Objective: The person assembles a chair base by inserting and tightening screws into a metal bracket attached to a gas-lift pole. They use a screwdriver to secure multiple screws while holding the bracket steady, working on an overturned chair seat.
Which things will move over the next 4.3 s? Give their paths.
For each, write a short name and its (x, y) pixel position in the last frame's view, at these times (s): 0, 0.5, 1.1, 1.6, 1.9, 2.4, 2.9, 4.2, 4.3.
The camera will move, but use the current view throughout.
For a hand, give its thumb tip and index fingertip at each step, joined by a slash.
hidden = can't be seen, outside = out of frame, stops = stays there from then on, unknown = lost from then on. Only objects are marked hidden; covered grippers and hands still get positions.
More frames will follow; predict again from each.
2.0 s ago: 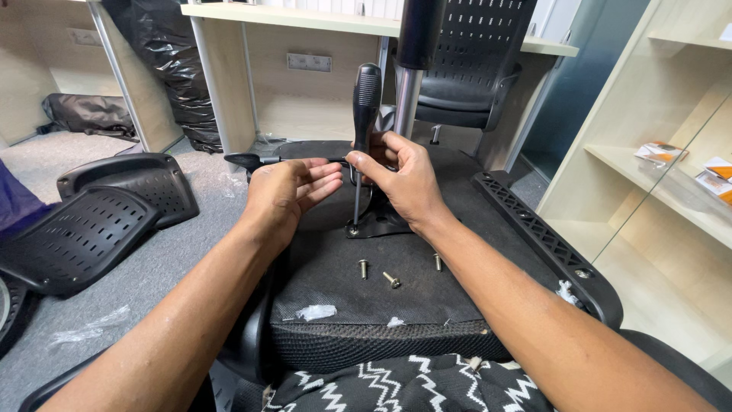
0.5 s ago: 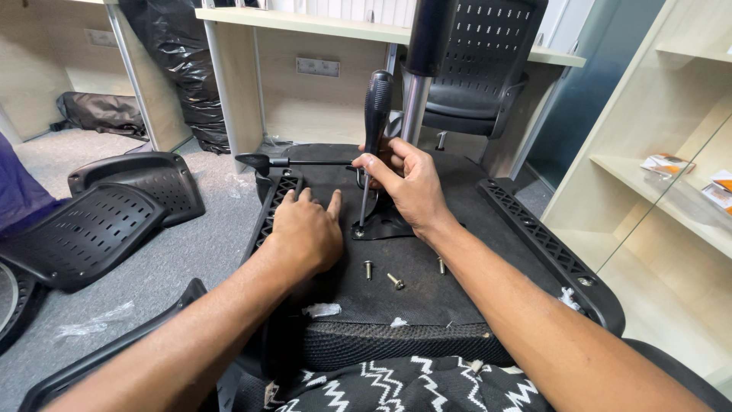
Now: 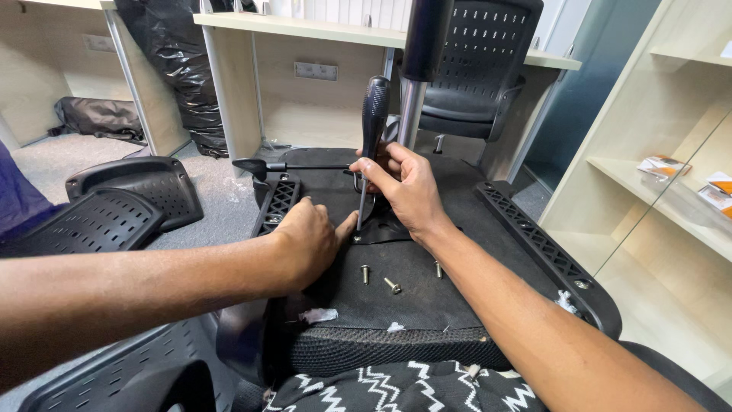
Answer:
left hand: (316, 262)/(354, 214) (307, 264)/(355, 217) (300, 277)/(350, 234) (364, 224)/(344, 213) (368, 215)/(355, 209) (360, 211)/(358, 204) (366, 206)/(362, 210) stops

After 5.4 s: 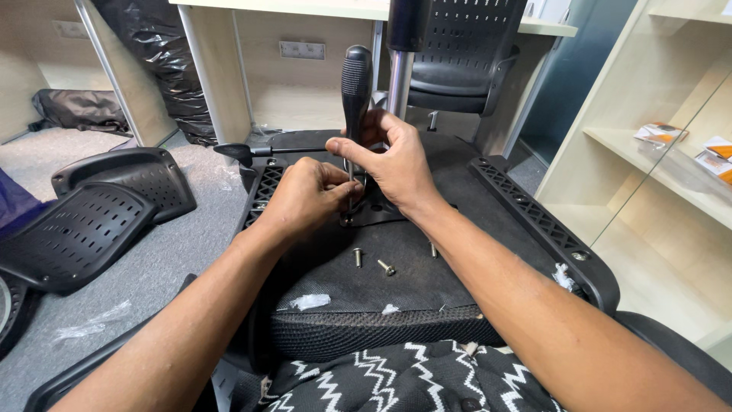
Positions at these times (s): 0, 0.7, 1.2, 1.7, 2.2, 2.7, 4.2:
right hand: (334, 146)/(343, 135) (336, 151)/(338, 143) (349, 136)/(340, 125) (345, 136)/(342, 128) (336, 147)/(338, 132) stops

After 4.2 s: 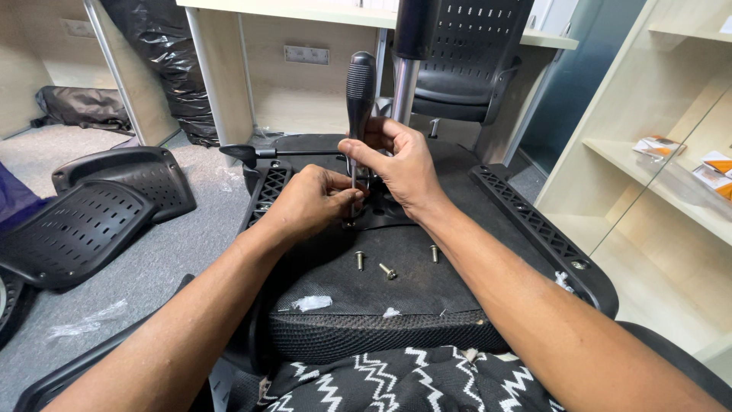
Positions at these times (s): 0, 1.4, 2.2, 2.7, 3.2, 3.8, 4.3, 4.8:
left hand: (358, 194)/(360, 201) (359, 193)/(357, 206) (357, 195)/(358, 205) (357, 195)/(362, 201) (359, 196)/(362, 197) (357, 200)/(361, 200) (361, 199)/(356, 212) (357, 203)/(347, 219)
right hand: (346, 148)/(348, 139) (331, 150)/(340, 143) (331, 153)/(341, 147) (341, 145)/(339, 131) (344, 144)/(346, 135) (345, 146)/(351, 136) stops

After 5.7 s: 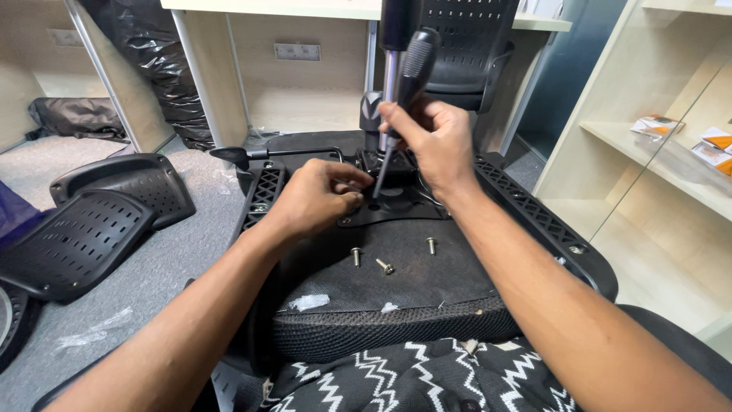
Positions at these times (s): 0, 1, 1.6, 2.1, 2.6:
black-handled screwdriver: (399, 111) (481, 118) stops
left hand: (355, 197)/(370, 183) (463, 189)/(462, 181) (461, 190)/(460, 182) stops
right hand: (386, 111)/(386, 118) (467, 106)/(465, 122) stops

